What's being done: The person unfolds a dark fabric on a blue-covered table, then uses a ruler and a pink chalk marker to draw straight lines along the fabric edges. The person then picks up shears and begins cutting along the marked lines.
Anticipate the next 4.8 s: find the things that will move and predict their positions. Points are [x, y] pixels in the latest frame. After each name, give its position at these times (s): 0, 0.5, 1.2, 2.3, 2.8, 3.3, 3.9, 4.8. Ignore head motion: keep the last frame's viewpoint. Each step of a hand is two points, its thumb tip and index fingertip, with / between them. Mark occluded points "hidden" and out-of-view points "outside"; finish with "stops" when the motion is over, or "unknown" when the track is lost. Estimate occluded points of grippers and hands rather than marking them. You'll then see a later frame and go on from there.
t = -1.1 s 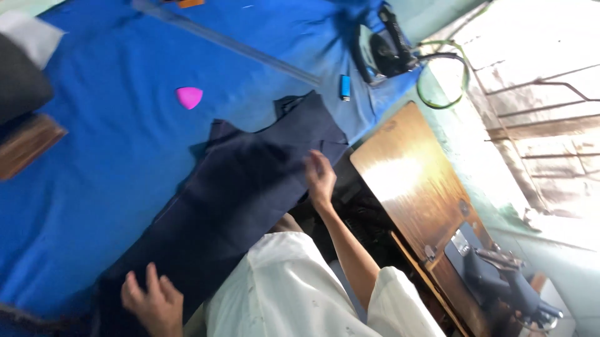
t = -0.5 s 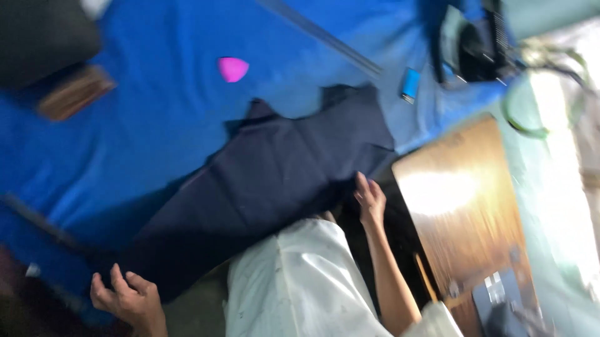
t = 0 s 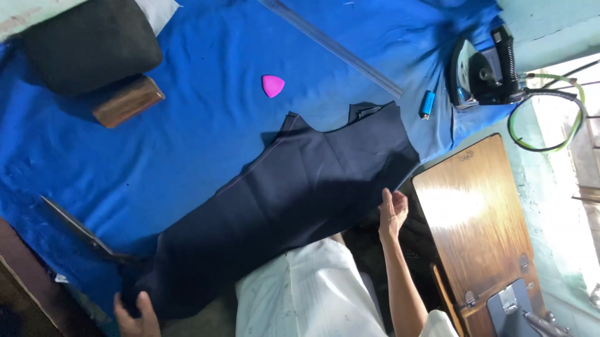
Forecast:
large navy trouser fabric panel: [277, 206] [219, 213] [257, 201] [276, 165] [253, 174] [114, 83] stops
bunch of navy strips with yellow lettering: [364, 110] [364, 110] [380, 132] [424, 97] [422, 108] stops
small navy fabric piece with chalk X: hidden [362, 158] [362, 158] [362, 158] [362, 158] [370, 154] [332, 111] [263, 185]
left hand: [142, 294]/[117, 296] [141, 263]/[139, 256] [236, 221]/[224, 224] [283, 183]/[254, 184] [249, 174]/[232, 181] unknown
right hand: [387, 190]/[391, 192] [215, 259]/[210, 247] [368, 152]/[393, 146] [409, 102]/[414, 96] [388, 126]/[388, 120] [375, 119]/[384, 113] [318, 150]/[312, 147] [271, 174]/[292, 163]

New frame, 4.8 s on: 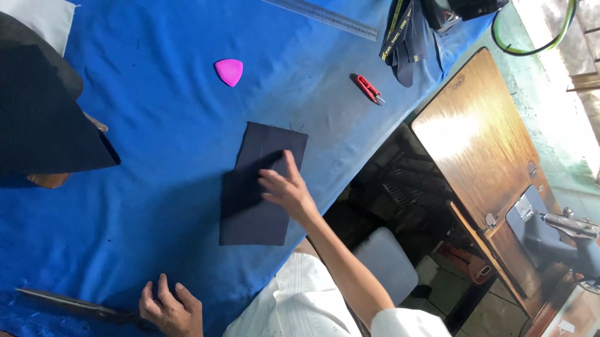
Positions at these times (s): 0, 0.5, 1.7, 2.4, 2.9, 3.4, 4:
large tailor's shears: [98, 312] [98, 312] [98, 312] [106, 319] outside [158, 305] [216, 262]
left hand: [176, 284]/[164, 280] [177, 283]/[167, 278] [160, 312]/[155, 303] outside outside unknown
right hand: [270, 175]/[287, 152] [278, 177]/[275, 168] [270, 234]/[260, 237] [216, 242]/[229, 235] [231, 229]/[234, 227] [234, 230]/[235, 228] [235, 232]/[236, 229]

